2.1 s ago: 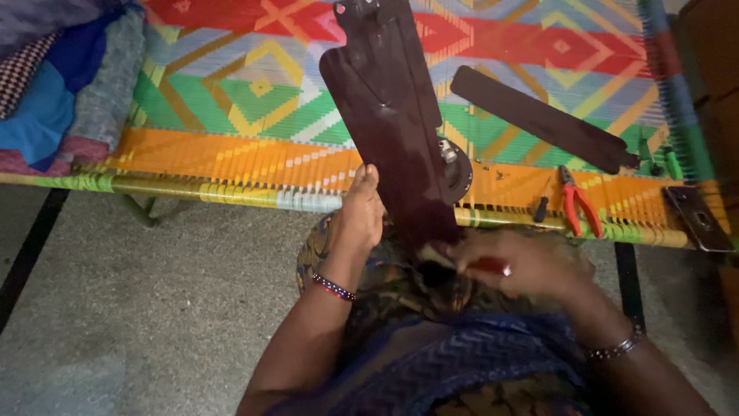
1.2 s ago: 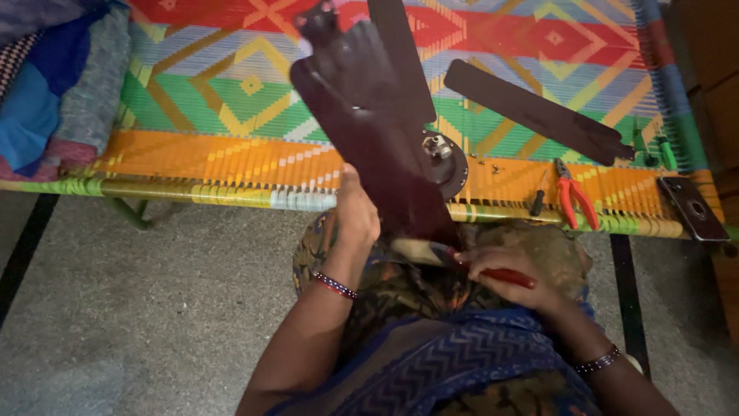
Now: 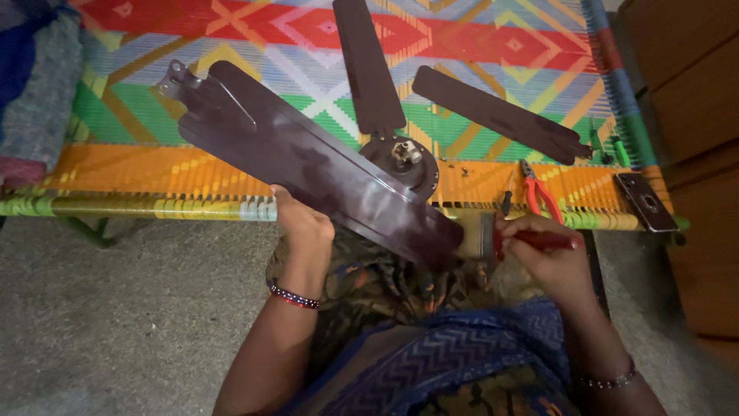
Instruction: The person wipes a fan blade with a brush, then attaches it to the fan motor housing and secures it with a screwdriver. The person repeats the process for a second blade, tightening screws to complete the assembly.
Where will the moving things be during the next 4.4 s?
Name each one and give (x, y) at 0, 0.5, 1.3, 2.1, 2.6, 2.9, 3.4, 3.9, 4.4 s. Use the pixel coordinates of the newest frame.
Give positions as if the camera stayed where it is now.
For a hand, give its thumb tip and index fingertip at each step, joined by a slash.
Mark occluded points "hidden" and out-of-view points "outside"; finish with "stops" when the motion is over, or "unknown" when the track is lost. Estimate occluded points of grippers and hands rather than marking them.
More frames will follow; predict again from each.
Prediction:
dark brown fan blade: (321, 169) (331, 166) (338, 167) (289, 212) (291, 222) (306, 219) (326, 219) (326, 215) (335, 218)
red-handled paintbrush: (508, 239) (464, 235) (491, 247) (497, 243) (480, 245) (447, 258) (467, 232) (494, 233) (473, 234)
left hand: (275, 186)/(282, 174) (297, 186)/(309, 187) (306, 182)/(322, 174) (306, 182)/(311, 185) (291, 174)/(306, 191) (324, 178)/(335, 192) (345, 182)/(352, 196) (343, 175)/(350, 191) (331, 169)/(353, 180)
right hand: (510, 243)/(507, 235) (471, 246)/(471, 242) (489, 258)/(490, 253) (499, 255)/(495, 240) (470, 249)/(468, 237) (459, 281)/(460, 273) (491, 229)/(492, 226) (488, 238)/(486, 226) (457, 231)/(459, 215)

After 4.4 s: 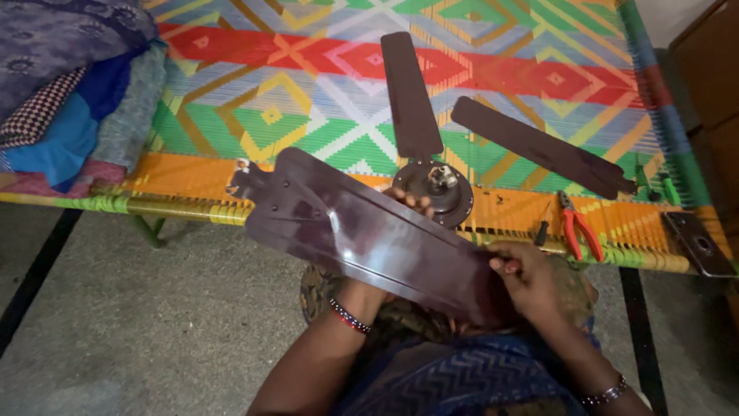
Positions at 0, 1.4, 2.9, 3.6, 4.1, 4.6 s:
dark brown fan blade: (375, 240) (468, 254) (484, 252) (488, 272) (488, 262) (488, 263)
red-handled paintbrush: (508, 266) (556, 238) (466, 302) (474, 234) (463, 262) (507, 223)
left hand: (375, 194)/(395, 206) (349, 199)/(364, 192) (375, 201)/(395, 197) (383, 201)/(399, 199) (378, 201)/(393, 199) (372, 201)/(390, 199)
right hand: (492, 261)/(495, 246) (543, 244)/(545, 228) (482, 316)/(476, 307) (485, 260)/(482, 252) (483, 285)/(480, 276) (516, 229)/(519, 222)

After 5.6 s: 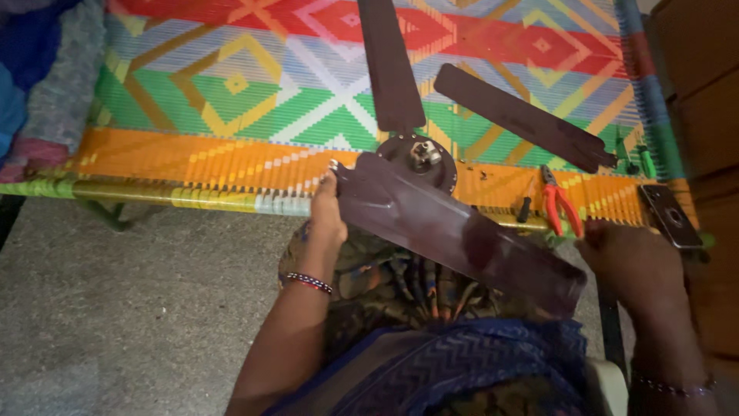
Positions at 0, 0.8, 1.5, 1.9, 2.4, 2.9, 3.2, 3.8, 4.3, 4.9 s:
dark brown fan blade: (453, 233) (442, 225) (438, 218) (436, 211) (396, 201) (393, 203) (396, 202) (395, 204) (397, 199) (399, 208)
red-handled paintbrush: (581, 239) (446, 191) (426, 198) (483, 223) (528, 222) (535, 217) (536, 224) (502, 227) (445, 245) (375, 196)
left hand: (327, 173)/(339, 167) (312, 164)/(325, 157) (318, 160)/(330, 153) (315, 159)/(328, 153) (266, 155)/(286, 148) (266, 156)/(286, 150) stops
right hand: (577, 245)/(592, 241) (466, 186)/(467, 183) (459, 203)/(454, 192) (488, 214)/(492, 213) (514, 211)/(536, 212) (542, 205)/(545, 206) (515, 220)/(529, 222) (512, 238)/(507, 225) (460, 248)/(455, 241) (386, 189)/(379, 186)

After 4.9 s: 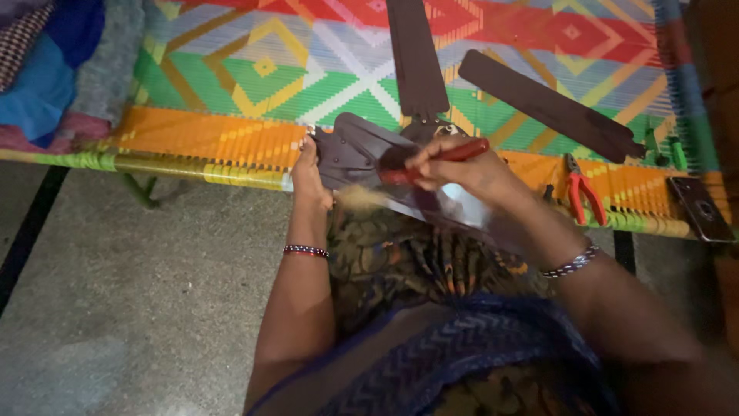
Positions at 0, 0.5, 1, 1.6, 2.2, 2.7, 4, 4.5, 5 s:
dark brown fan blade: (425, 194) (428, 191) (430, 188) (433, 191) (428, 193) (429, 191) (431, 189) (428, 192) (361, 198)
red-handled paintbrush: (410, 176) (406, 164) (411, 158) (591, 204) (519, 182) (476, 174) (562, 210) (608, 203) (535, 172)
left hand: (305, 138)/(318, 132) (311, 134)/(336, 126) (309, 133)/(334, 127) (304, 142)/(319, 139) (303, 142)/(327, 138) (305, 139)/(325, 134) (306, 138)/(321, 136) (295, 144)/(316, 142) (232, 147)/(255, 143)
right hand: (422, 168)/(414, 166) (420, 154)/(413, 151) (426, 155)/(422, 152) (584, 205)/(593, 203) (524, 174)/(522, 170) (497, 196)/(487, 179) (551, 219)/(543, 206) (587, 196)/(588, 189) (527, 190)/(526, 179)

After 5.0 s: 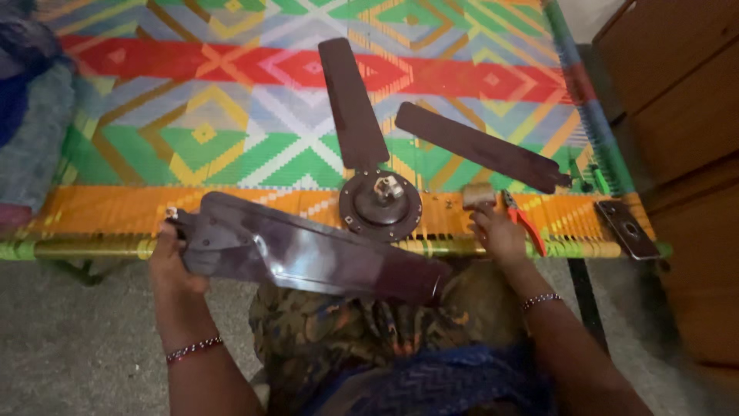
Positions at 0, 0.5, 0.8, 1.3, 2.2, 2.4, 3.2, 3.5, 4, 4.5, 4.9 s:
dark brown fan blade: (309, 257) (312, 259) (322, 257) (332, 257) (248, 264) (100, 218) (202, 172) (324, 189) (296, 246) (286, 232) (273, 266)
left hand: (161, 223)/(190, 213) (166, 223)/(200, 214) (172, 220)/(206, 206) (211, 217)/(241, 199) (283, 217)/(306, 243) (210, 207)/(235, 220) (177, 163)/(216, 191) (263, 196)/(273, 214) (260, 220)/(262, 232) (243, 218)/(250, 231) (249, 226)/(249, 241)
right hand: (477, 228)/(475, 217) (479, 244)/(470, 235) (426, 245)/(425, 228) (402, 246)/(401, 247) (412, 236)/(407, 220) (471, 233)/(467, 225) (471, 250)/(464, 245) (467, 248)/(461, 245) (466, 250)/(457, 247) (429, 200)/(428, 200) (416, 174)/(412, 189)

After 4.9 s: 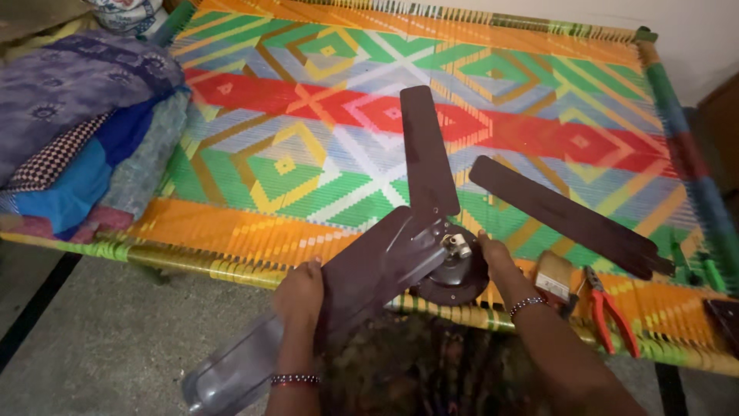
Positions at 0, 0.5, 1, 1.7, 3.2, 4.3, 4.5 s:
dark brown fan blade: (329, 300) (331, 286) (325, 286) (313, 314) (312, 319) (300, 275) (303, 268)
round fan motor housing with one blade attached: (450, 266) (440, 257) (448, 302) (463, 337) (460, 260) (460, 257) (461, 250)
left hand: (314, 259)/(311, 272) (300, 256)/(298, 271) (300, 251)/(297, 266) (306, 267)/(300, 277) (309, 274)/(303, 282) (328, 244)/(317, 249) (328, 239)/(318, 244)
right hand: (478, 229)/(471, 242) (469, 236)/(467, 243) (488, 282)/(481, 284) (502, 311)/(488, 311) (492, 256)/(492, 261) (468, 304)/(472, 282) (466, 309)/(469, 286)

